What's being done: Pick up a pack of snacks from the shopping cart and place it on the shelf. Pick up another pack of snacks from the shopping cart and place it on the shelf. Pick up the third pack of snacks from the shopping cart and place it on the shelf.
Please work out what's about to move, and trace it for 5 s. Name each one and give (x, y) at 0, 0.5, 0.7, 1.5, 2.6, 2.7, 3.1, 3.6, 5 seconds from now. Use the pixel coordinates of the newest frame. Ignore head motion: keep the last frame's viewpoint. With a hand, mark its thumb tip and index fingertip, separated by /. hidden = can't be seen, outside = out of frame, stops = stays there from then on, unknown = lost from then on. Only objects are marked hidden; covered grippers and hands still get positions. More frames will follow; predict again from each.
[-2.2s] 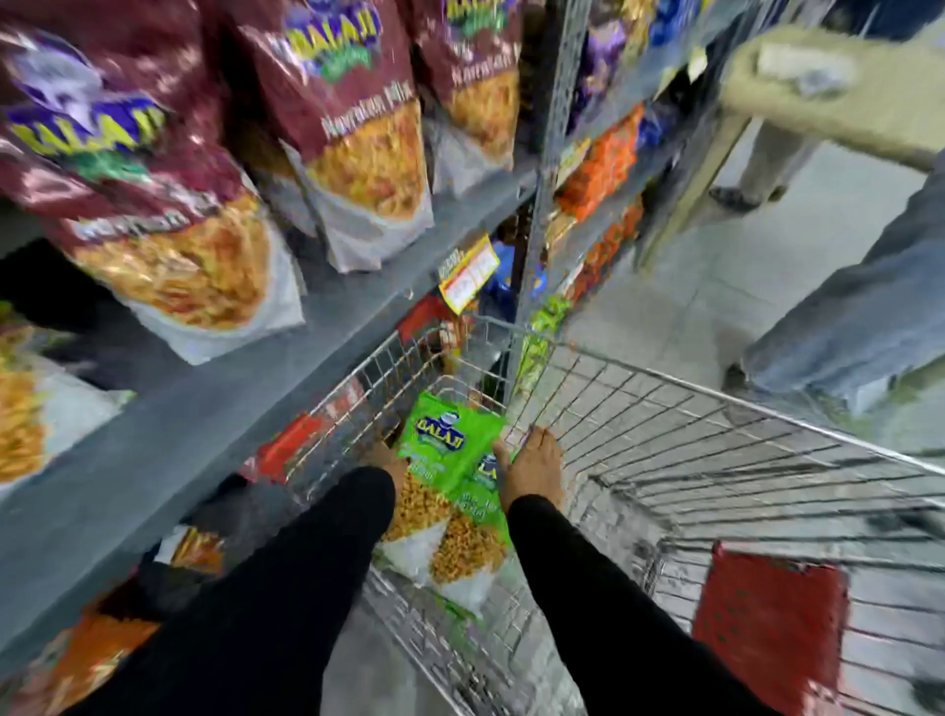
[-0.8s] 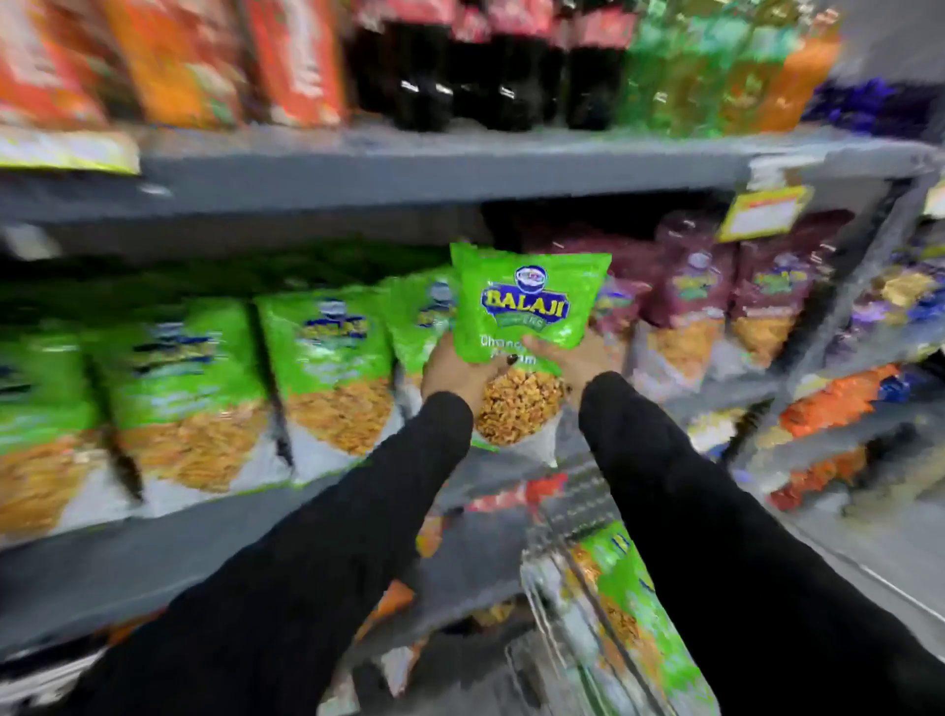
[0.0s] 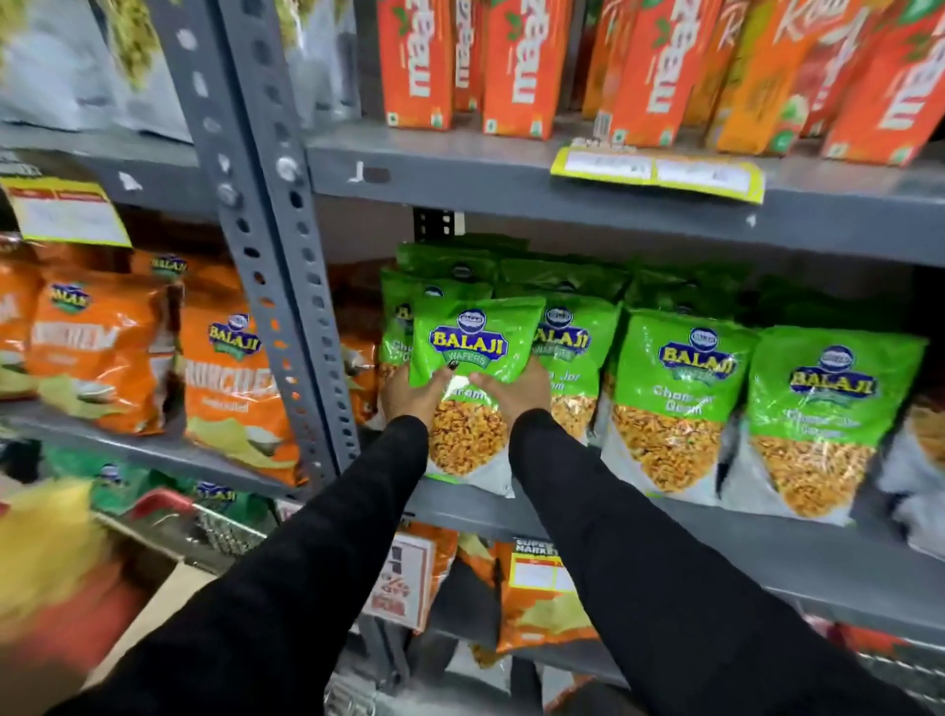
green Balaji snack pack: hidden hidden hidden outside outside outside (660, 417) (624, 430) hidden
left hand: (447, 365)/(409, 364) (605, 393)/(562, 356) (824, 457)/(792, 419) outside outside (938, 454)/(876, 420) (629, 397)/(574, 369) (606, 397)/(540, 357) outside
right hand: (464, 373)/(522, 355) (682, 373)/(692, 370) (915, 446)/(923, 451) outside outside outside (648, 394)/(705, 394) (635, 391)/(666, 389) outside

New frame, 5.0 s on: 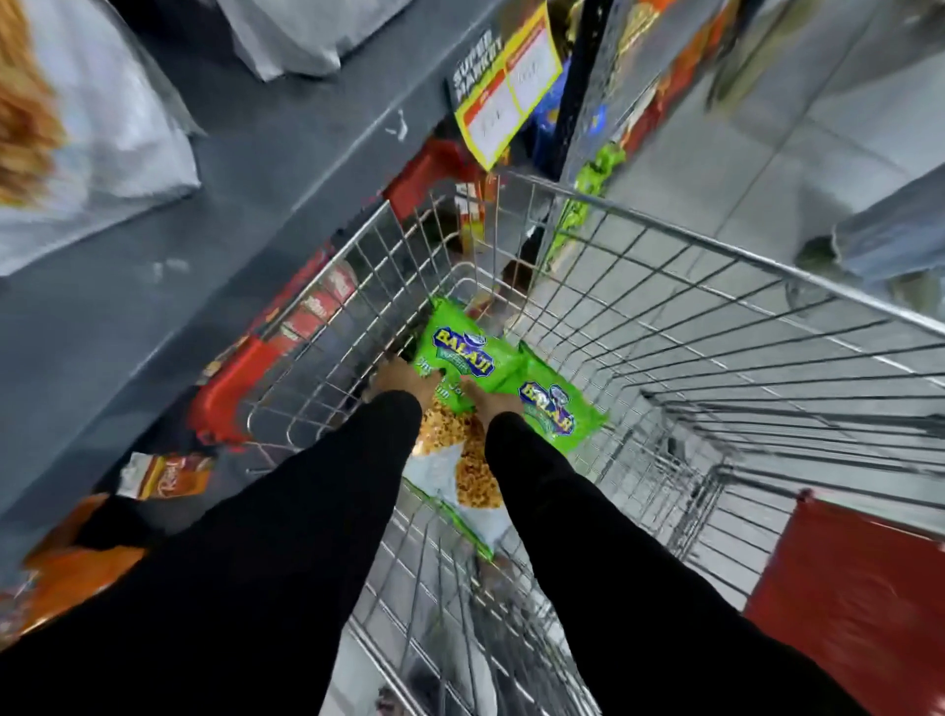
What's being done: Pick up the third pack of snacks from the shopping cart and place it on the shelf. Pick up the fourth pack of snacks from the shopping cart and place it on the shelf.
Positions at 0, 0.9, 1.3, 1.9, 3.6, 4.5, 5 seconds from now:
green Balaji snack pack: (449, 391) (468, 310) hidden hidden hidden hidden hidden
green Balaji snack pack: (524, 431) (524, 431) (524, 431) hidden (514, 444) (526, 349) outside
left hand: (438, 372)/(391, 364) (408, 293)/(381, 246) unknown
right hand: (463, 376)/(474, 401) (450, 274)/(502, 236) unknown

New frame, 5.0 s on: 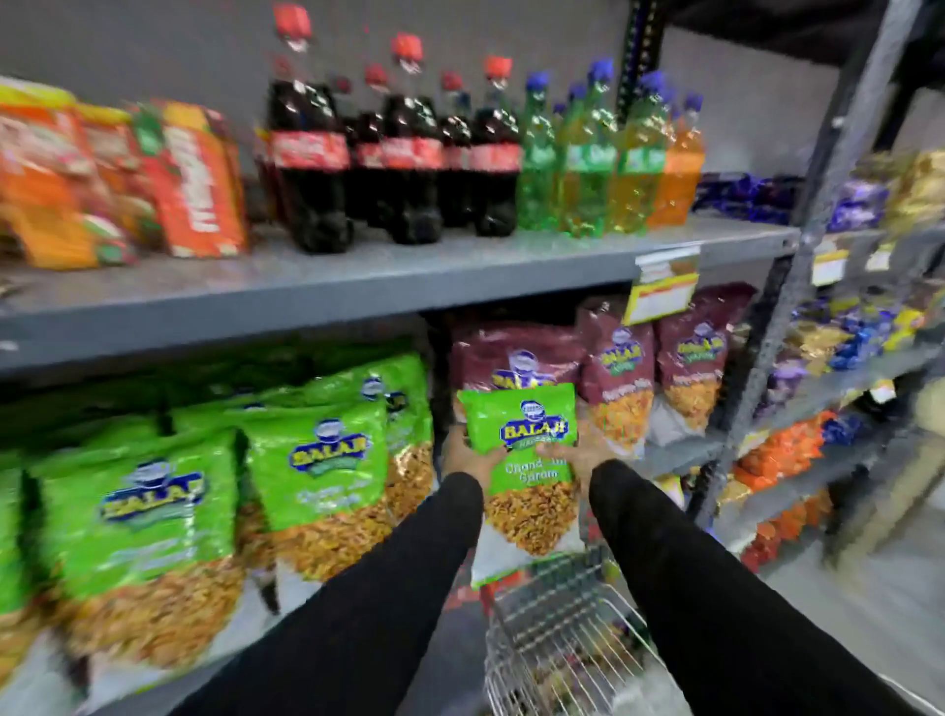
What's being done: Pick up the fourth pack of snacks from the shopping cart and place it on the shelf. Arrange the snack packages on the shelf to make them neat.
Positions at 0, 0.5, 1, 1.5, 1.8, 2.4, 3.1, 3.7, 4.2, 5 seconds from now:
green Balaji snack pack: (18, 590) (18, 590) (18, 590) (18, 590) outside outside outside stops
green Balaji snack pack: (151, 561) (151, 561) (151, 561) (151, 561) (151, 561) (151, 561) (151, 561) (106, 559) (61, 591) (62, 589)
green Balaji snack pack: (328, 499) (328, 499) (328, 499) (328, 499) (328, 499) (328, 499) (328, 499) (328, 499) (328, 499) (293, 509)
green Balaji snack pack: (526, 481) (446, 461) (436, 461) (448, 455) stops
left hand: (503, 456)/(476, 437) (411, 424)/(369, 406) (365, 395)/(335, 375) outside outside outside outside (75, 664)/(13, 629) (102, 666)/outside (268, 600)/(215, 575)
right hand: (542, 461)/(546, 435) (444, 432)/(461, 409) (438, 387)/(489, 367) (26, 531)/(88, 468) outside/(56, 539) outside (53, 555)/(155, 473) (106, 657)/(181, 553) (164, 579)/(225, 515) (292, 560)/(344, 527)

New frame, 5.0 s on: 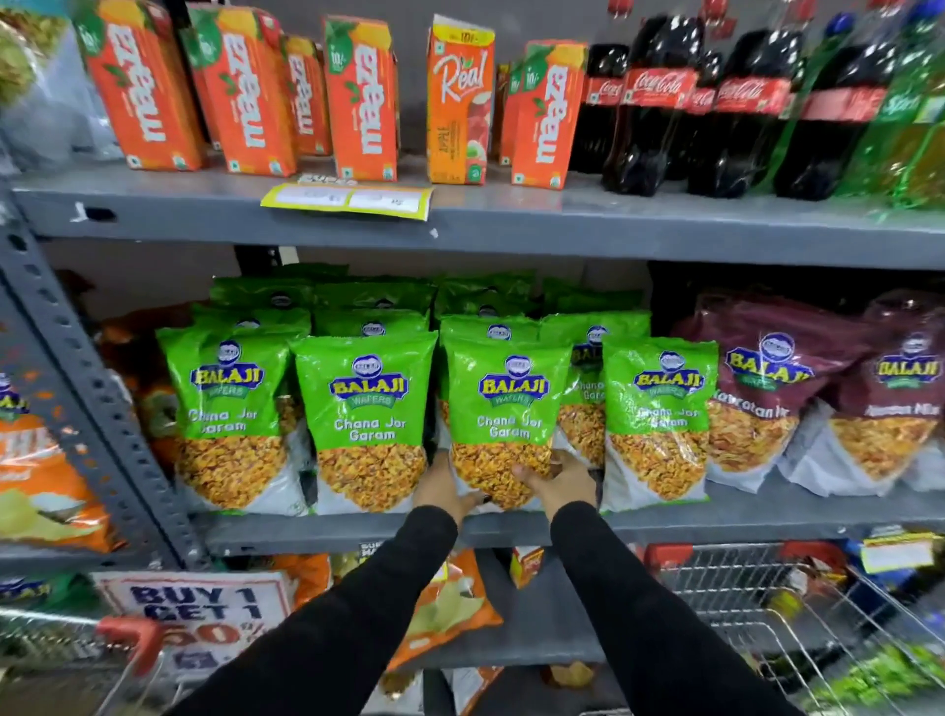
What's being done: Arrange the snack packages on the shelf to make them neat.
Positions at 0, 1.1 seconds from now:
green Balaji snack pack: (659, 422) (614, 425)
left hand: (482, 488)/(444, 454) (591, 482)/(560, 452)
right hand: (510, 463)/(547, 453) (620, 468)/(662, 453)

